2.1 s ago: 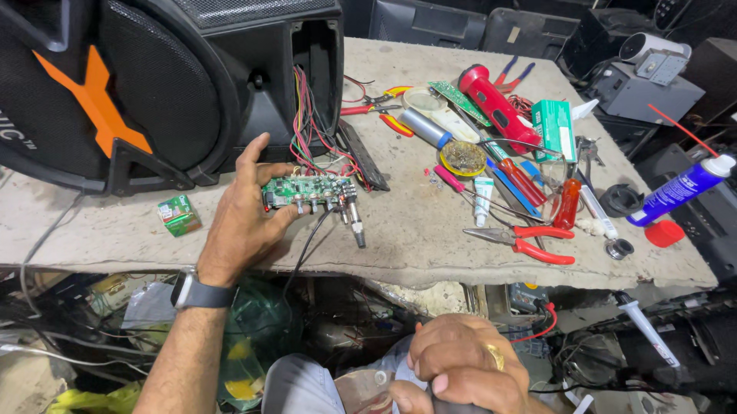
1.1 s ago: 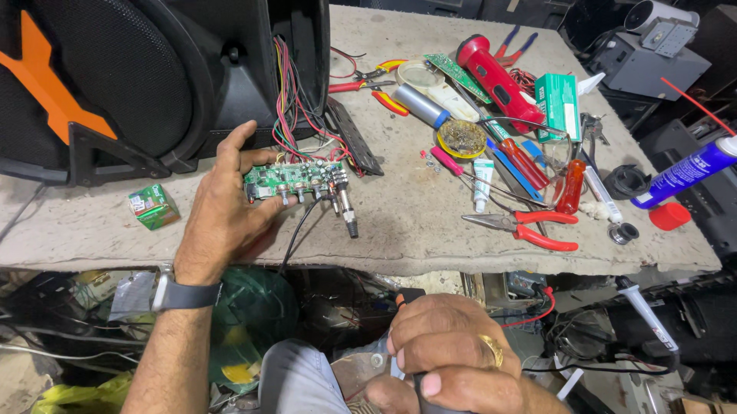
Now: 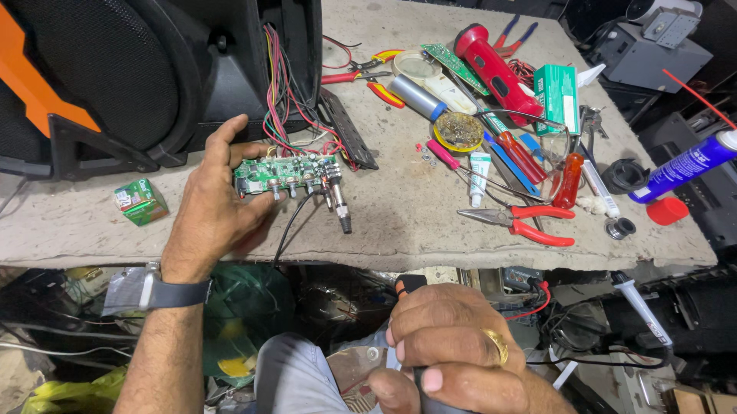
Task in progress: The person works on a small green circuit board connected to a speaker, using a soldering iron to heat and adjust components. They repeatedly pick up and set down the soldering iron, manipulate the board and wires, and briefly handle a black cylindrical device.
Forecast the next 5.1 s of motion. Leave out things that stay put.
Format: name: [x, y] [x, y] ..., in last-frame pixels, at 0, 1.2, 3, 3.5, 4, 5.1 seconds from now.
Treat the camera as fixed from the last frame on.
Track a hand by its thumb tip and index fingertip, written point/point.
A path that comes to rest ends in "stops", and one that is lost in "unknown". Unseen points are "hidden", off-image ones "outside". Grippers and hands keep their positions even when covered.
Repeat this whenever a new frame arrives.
grey and black cylindrical microphone: [428, 385] [533, 299] hidden hidden hidden [485, 199]
left hand: [272, 196]/[239, 117] [280, 215]/[243, 136] unknown
right hand: [364, 376]/[448, 375] [433, 240]/[540, 242] [489, 79]/[499, 76] unknown

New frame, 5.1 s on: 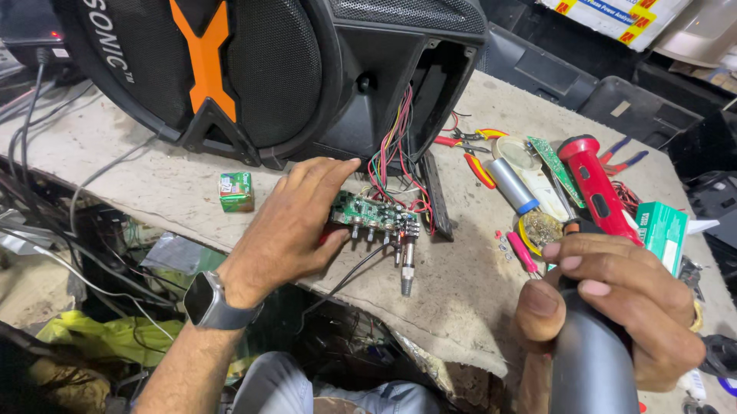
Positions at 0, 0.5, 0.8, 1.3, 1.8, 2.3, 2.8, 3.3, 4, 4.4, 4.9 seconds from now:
small green circuit board with knobs: [371, 214] [373, 211] [373, 211] [386, 215] [375, 208] [374, 207] [372, 208] [370, 210] [358, 208] [355, 200] [344, 198]
grey and black cylindrical microphone: [590, 351] [541, 314] [543, 314] [563, 318] [590, 333] [621, 333] [648, 334] [664, 331] [627, 339] [693, 316] [541, 225]
left hand: [344, 236]/[354, 157] [352, 230]/[352, 159] [353, 233]/[354, 165] [361, 246]/[371, 228] [364, 259]/[362, 254] [371, 256]/[380, 245] [377, 262]/[381, 249] [370, 269]/[387, 250] [377, 278]/[388, 254] [366, 273]/[386, 254] [356, 271]/[354, 258]
right hand: [532, 271]/[602, 284] [522, 281]/[577, 294] [527, 292]/[577, 308] [532, 299]/[581, 293] [540, 315]/[594, 312] [529, 302]/[611, 320] [524, 301]/[606, 305] [529, 296]/[603, 311] [537, 297]/[605, 314] [642, 232]/[671, 232] [529, 217]/[547, 194]

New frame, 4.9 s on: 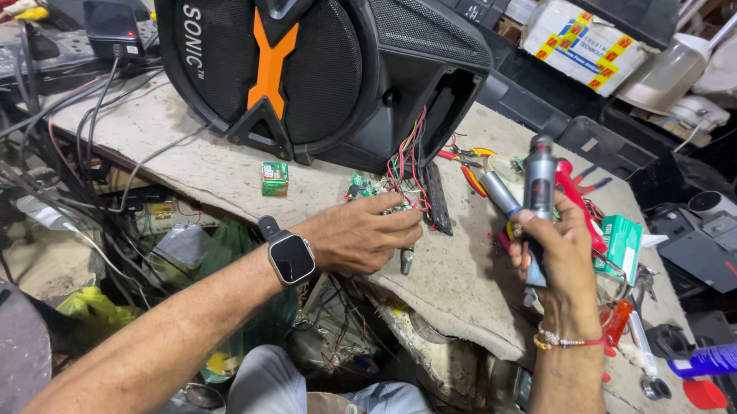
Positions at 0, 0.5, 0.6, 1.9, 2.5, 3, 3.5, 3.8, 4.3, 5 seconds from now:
small green circuit board with knobs: [373, 190] [396, 213] [395, 211] [409, 209] stops
grey and black cylindrical microphone: [538, 207] [496, 243] [507, 240] [509, 229] stops
left hand: [379, 253]/[376, 242] [377, 224]/[392, 203] [366, 225]/[391, 179] [400, 227]/[383, 138] [385, 221]/[383, 141] [388, 221]/[383, 140] [388, 219]/[381, 138] [383, 221]/[381, 141] [384, 219]/[378, 137] [390, 222]/[379, 138]
right hand: [524, 214]/[537, 198] [486, 270]/[521, 241] [493, 263]/[529, 242] [432, 245]/[427, 247] [436, 246]/[431, 243] [437, 248]/[433, 240] [454, 242]/[467, 221] [416, 244]/[443, 210] [421, 244]/[458, 212] [408, 250]/[457, 213]

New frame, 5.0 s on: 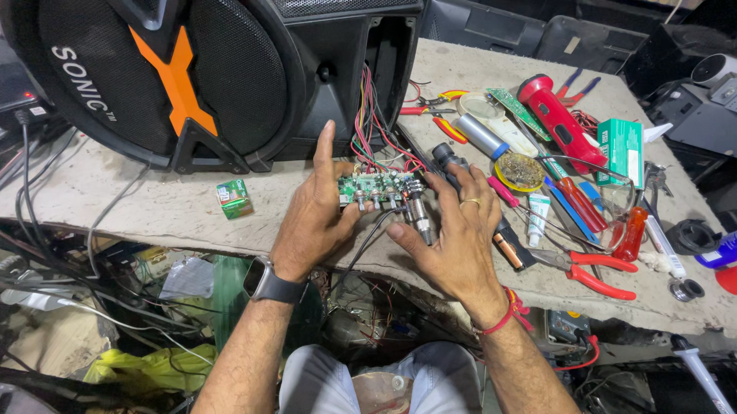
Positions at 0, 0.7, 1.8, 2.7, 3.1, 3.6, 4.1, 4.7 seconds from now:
left hand: [366, 207]/[322, 124] [357, 206]/[325, 124] [360, 206]/[323, 125] [362, 206]/[321, 123] [360, 207]/[321, 124] [359, 206]/[320, 124] [361, 206]/[315, 119] [365, 208]/[305, 120]
right hand: [390, 232]/[431, 176] [391, 235]/[428, 188] [390, 237]/[431, 193] [385, 237]/[434, 179] [381, 239]/[427, 177] [384, 239]/[440, 176] [376, 223]/[387, 215] [371, 213]/[384, 212]

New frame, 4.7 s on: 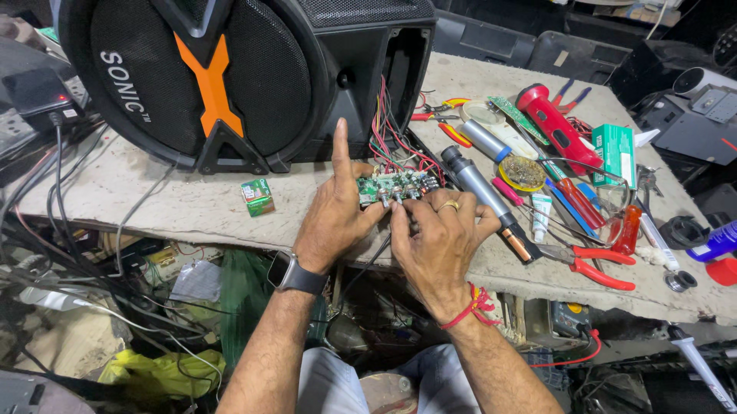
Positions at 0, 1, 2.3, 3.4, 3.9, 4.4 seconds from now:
right hand: [394, 208]/[406, 206] [396, 206]/[407, 205] [389, 208]/[399, 206] [418, 215]/[436, 202] [391, 214]/[402, 204] [419, 207]/[430, 197]

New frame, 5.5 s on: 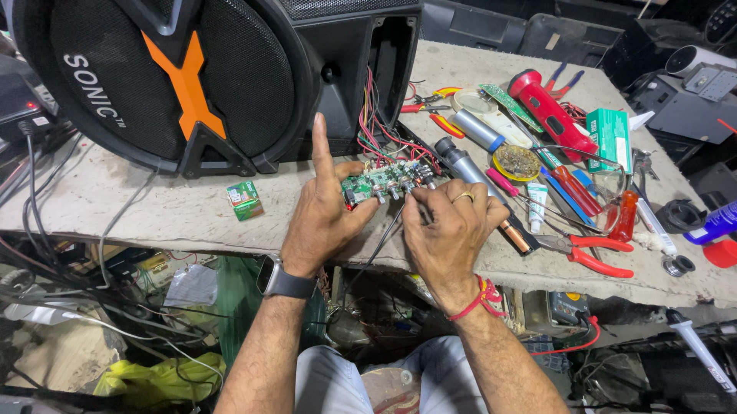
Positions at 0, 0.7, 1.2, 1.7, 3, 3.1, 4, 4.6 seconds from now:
right hand: [407, 199]/[415, 196] [399, 205]/[432, 165] [411, 200]/[420, 193] [407, 197]/[415, 193] [407, 208]/[422, 190] [405, 207]/[417, 192] [408, 198]/[420, 194] [408, 196]/[418, 198]

